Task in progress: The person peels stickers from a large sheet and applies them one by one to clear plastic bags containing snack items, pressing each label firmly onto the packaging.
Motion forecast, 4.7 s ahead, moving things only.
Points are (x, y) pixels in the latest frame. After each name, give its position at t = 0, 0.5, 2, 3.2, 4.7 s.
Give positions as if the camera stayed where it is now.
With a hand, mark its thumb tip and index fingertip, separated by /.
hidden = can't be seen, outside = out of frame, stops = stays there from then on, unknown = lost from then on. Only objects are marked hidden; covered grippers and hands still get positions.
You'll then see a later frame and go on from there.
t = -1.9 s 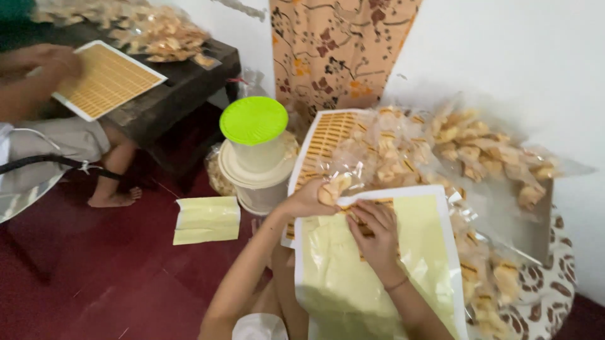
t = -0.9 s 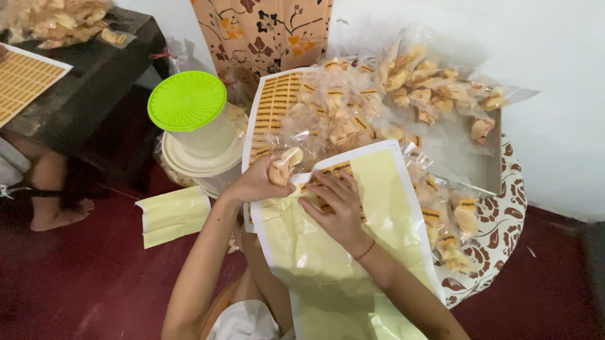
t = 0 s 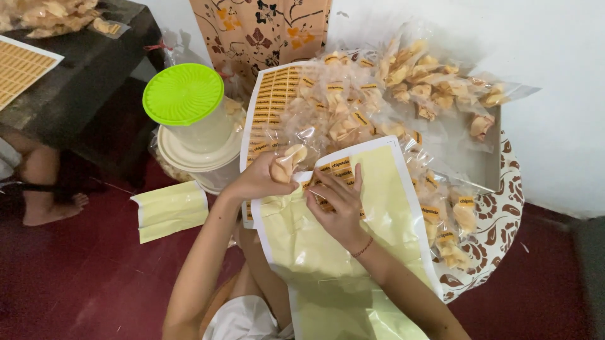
left hand: (295, 187)/(300, 171) (298, 187)/(305, 168) (303, 198)/(308, 170) (293, 196)/(304, 171) (297, 189)/(300, 172)
right hand: (306, 192)/(308, 191) (313, 187)/(315, 179) (310, 186)/(305, 183) (304, 195)/(306, 183) (317, 188)/(316, 185)

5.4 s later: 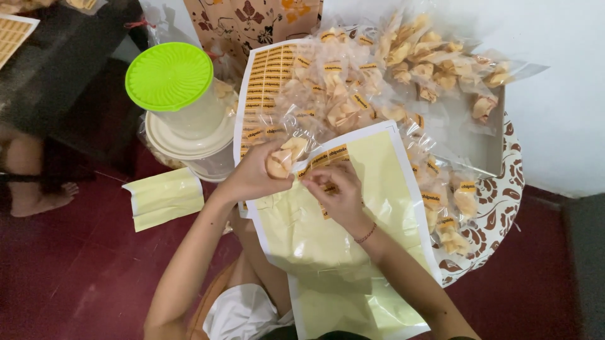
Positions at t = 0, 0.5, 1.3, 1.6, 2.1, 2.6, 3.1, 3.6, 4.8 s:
clear plastic bag of chips: (286, 156) (288, 157) (285, 156) (288, 157) (290, 157) (293, 155) (283, 151) (276, 165) (270, 188)
yellow chipstela label sticker: hidden hidden hidden (304, 180) (301, 182) (306, 178) (313, 169) (327, 161) (311, 180)
left hand: (295, 176)/(299, 156) (297, 179)/(302, 156) (294, 176)/(298, 157) (295, 177)/(301, 158) (296, 183)/(302, 165) (302, 177)/(304, 160) (292, 173)/(285, 154) (309, 177)/(286, 162) (307, 188)/(292, 185)
right hand: (303, 180)/(310, 179) (298, 183)/(304, 173) (300, 188)/(294, 189) (301, 186)/(306, 178) (297, 186)/(305, 175) (304, 182)/(305, 181) (320, 171)/(318, 174) (336, 166)/(334, 171) (316, 177)/(317, 175)

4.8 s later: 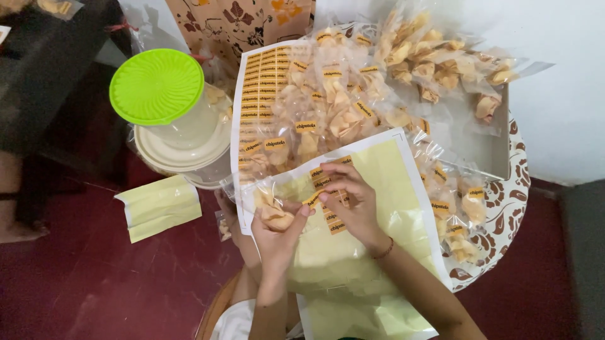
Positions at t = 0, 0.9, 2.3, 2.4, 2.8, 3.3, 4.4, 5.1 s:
clear plastic bag of chips: (272, 208) (318, 205) (317, 205) (317, 205) (316, 205) (314, 205) stops
left hand: (311, 206)/(295, 203) (305, 208)/(310, 198) (309, 202)/(320, 202) (306, 202)/(317, 207) (302, 202)/(317, 208) (301, 205)/(315, 217) (302, 201)/(314, 214) (301, 202)/(313, 207)
right hand: (321, 195)/(322, 193) (329, 195)/(334, 200) (322, 198)/(329, 204) (323, 199)/(328, 205) (321, 201)/(327, 209) (321, 201)/(325, 206) (320, 204)/(324, 207) (324, 199)/(320, 204)

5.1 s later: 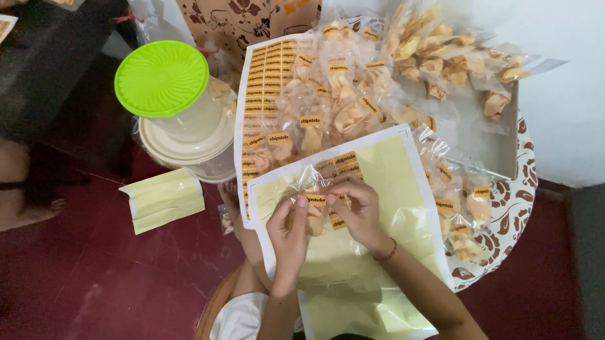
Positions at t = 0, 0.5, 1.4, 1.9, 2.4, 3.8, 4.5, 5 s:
clear plastic bag of chips: (313, 203) (313, 206) (317, 207) (320, 207) (318, 207) (352, 180) (359, 113) (348, 102)
yellow chipstela label sticker: (315, 199) (316, 200) (316, 200) (318, 202) (317, 202) (358, 155) (357, 88) (347, 80)
left hand: (304, 196)/(315, 203) (302, 199)/(311, 211) (306, 200)/(316, 209) (309, 202)/(321, 205) (306, 202)/(319, 204) (340, 198)/(333, 172) (365, 148)/(358, 121) (357, 142)/(349, 118)
right hand: (327, 194)/(323, 199) (331, 192)/(325, 202) (321, 202)/(326, 199) (323, 200)/(331, 201) (322, 201)/(341, 197) (372, 159)/(375, 156) (374, 155)/(375, 129) (372, 157)/(368, 137)

